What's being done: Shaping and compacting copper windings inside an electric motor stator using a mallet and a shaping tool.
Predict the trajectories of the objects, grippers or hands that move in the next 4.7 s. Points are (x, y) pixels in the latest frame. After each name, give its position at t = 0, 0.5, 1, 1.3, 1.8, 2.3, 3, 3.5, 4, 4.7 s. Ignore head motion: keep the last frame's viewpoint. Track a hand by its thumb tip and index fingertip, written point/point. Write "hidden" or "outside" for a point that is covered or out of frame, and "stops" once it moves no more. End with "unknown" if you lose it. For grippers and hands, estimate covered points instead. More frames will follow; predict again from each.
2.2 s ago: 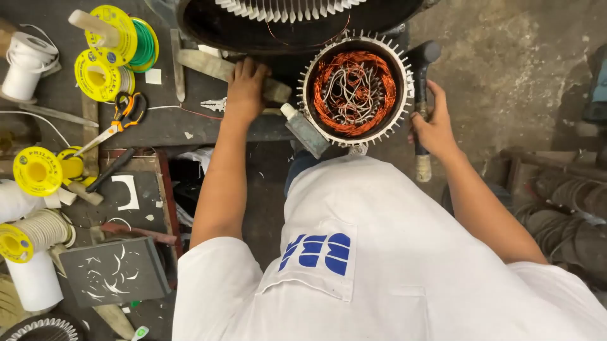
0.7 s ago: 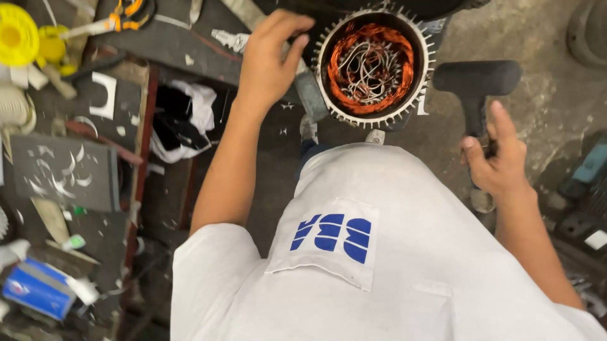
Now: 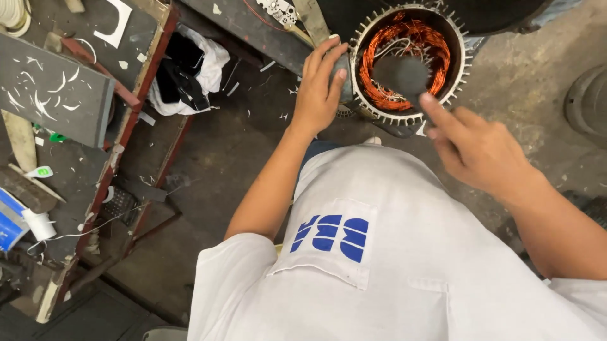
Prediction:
black rubber mallet: (427, 104) (469, 122) (446, 133) (490, 131) (467, 113) (476, 91) (468, 65) (474, 45) (504, 52) (505, 45)
left hand: (341, 70)/(347, 46) (342, 69)/(347, 45) (343, 69)/(348, 46) (343, 67)/(348, 47) (343, 67)/(348, 46) (342, 67)/(346, 44) (341, 64)/(346, 43) (381, 39)/(388, 17) (396, 45)/(422, 27) (410, 59)/(431, 40)
right hand: (433, 133)/(430, 101) (465, 144)/(465, 127) (446, 160)/(447, 130) (483, 155)/(496, 135) (465, 145)/(471, 107) (473, 120)/(485, 78) (467, 93)/(472, 46) (474, 67)/(476, 25) (501, 74)/(515, 33) (503, 60)/(517, 16)

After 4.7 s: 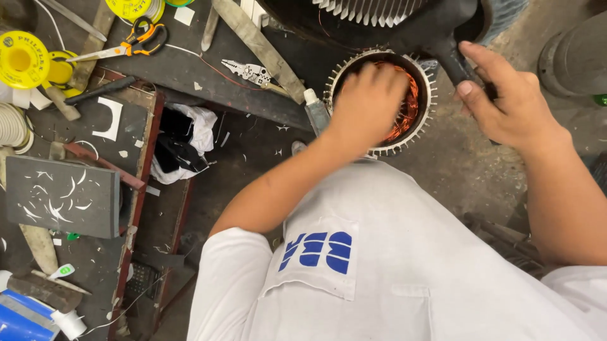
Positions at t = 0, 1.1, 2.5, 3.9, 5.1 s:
black rubber mallet: (463, 74) (467, 99) (422, 141) stops
narrow shaping stick: (211, 27) (211, 27) (438, 55) (369, 66) (345, 82)
left hand: (382, 98)/(397, 79) (264, 63)/(279, 45) (407, 84)/(403, 63) (325, 90)/(326, 74) (315, 97)/(324, 87)
right hand: (465, 85)/(465, 48) (471, 113)/(480, 80) (442, 45)/(431, 36) (337, 71)/(365, 79) (314, 101)/(334, 102)

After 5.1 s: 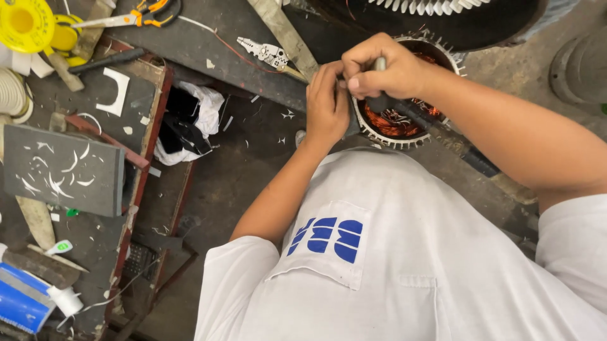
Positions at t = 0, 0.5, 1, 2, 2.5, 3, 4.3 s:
black rubber mallet: (441, 134) (431, 127) (420, 120) (424, 133) (437, 102) (445, 107) (464, 119)
narrow shaping stick: (372, 70) (389, 108) (368, 99) (366, 89) (364, 84) (374, 61) (357, 78)
left hand: (341, 83)/(351, 73) (392, 121)/(400, 70) (380, 112)/(389, 96) (389, 99)/(393, 96) (388, 103)/(389, 93) (406, 64)/(408, 66) (401, 69)/(388, 83)
right hand: (345, 86)/(364, 89) (380, 125)/(386, 94) (431, 159)/(430, 110) (434, 160)/(435, 126) (443, 135)/(455, 104) (448, 130)/(458, 84) (464, 140)/(479, 103)

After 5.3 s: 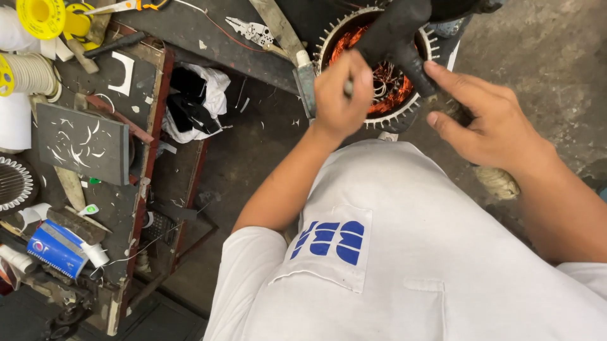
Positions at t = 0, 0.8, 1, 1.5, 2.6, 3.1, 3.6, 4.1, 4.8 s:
black rubber mallet: (432, 93) (424, 104) (405, 114) (424, 123) (405, 120) (424, 116) (451, 104) (485, 106) (460, 117)
narrow shaping stick: (349, 88) (344, 114) (337, 107) (330, 103) (341, 104) (331, 95) (324, 83) (363, 112) (362, 114)
left hand: (366, 71)/(366, 88) (358, 109)/(353, 110) (348, 99)/(348, 104) (337, 94)/(343, 102) (354, 99)/(349, 109) (341, 88)/(343, 101) (342, 68)/(337, 88) (380, 102)/(378, 112) (374, 104)/(375, 109)
right hand: (432, 113)/(434, 67) (437, 141)/(427, 104) (429, 144)/(406, 111) (438, 150)/(428, 123) (411, 146)/(392, 105) (422, 128)/(405, 85) (447, 116)/(436, 67) (487, 127)/(486, 78) (474, 137)/(460, 113)

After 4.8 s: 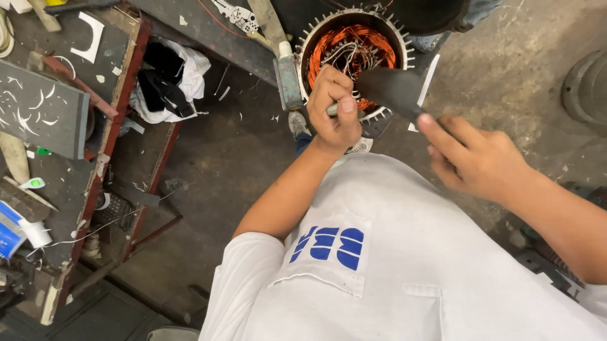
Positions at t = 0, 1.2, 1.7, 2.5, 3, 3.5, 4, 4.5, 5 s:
black rubber mallet: (427, 125) (429, 96) (399, 114) (379, 129) (388, 119) (405, 107) (434, 140) (407, 91) (403, 89)
narrow shaping stick: (335, 108) (265, 123) (252, 80) (336, 2) (362, 81) (318, 131) (272, 61) (245, 92) (288, 52)
small finned motor stator with copper windings: (353, 66) (350, 65) (344, 55) (343, 60) (341, 59) (337, 55) (322, 26) (324, 40) (324, 47)
left hand: (347, 98)/(348, 105) (292, 87)/(289, 87) (288, 45)/(287, 37) (342, 2)/(350, 29) (378, 85)/(370, 103) (335, 136)/(326, 143) (256, 30)/(267, 66) (296, 91)/(299, 90) (331, 61)/(348, 58)
right hand: (437, 146)/(426, 121) (416, 112)/(420, 88) (392, 118)/(403, 105) (391, 118)/(396, 118) (388, 113)/(394, 120) (390, 106)/(395, 112) (427, 133)/(431, 141) (382, 101)/(403, 82) (376, 99)/(394, 81)

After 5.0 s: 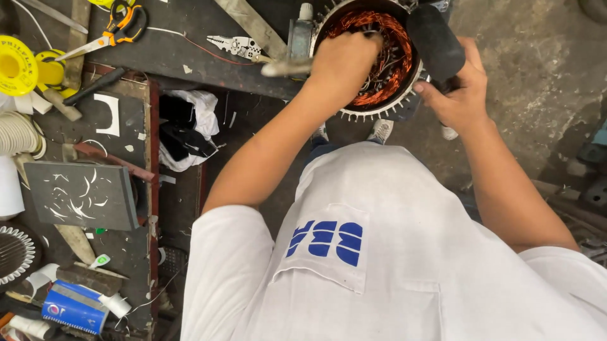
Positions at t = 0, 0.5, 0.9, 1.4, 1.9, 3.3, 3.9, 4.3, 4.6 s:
black rubber mallet: (443, 66) (438, 66) (440, 64) (439, 68) (461, 50) (484, 83) (449, 72) (437, 44) (442, 78)
narrow shaping stick: (303, 66) (305, 104) (364, 91) (373, 121) (357, 107) (306, 110) (345, 108) (332, 132) (329, 136)
small finned motor stator with copper windings: (366, 57) (358, 54) (363, 49) (368, 48) (374, 52) (351, 65) stops
left hand: (350, 60)/(366, 51) (311, 89)/(317, 122) (387, 77)/(378, 107) (395, 105)/(384, 127) (359, 94)/(376, 116) (325, 96)/(332, 121) (368, 91)/(365, 120) (348, 117)/(353, 141) (345, 121)/(352, 144)
right hand: (416, 85)/(428, 60) (405, 108)/(417, 53) (404, 108)/(414, 44) (418, 101)/(442, 34) (458, 63)/(457, 23) (470, 90)/(485, 71) (446, 85)/(442, 30) (424, 56)/(400, 17) (413, 76)/(382, 50)

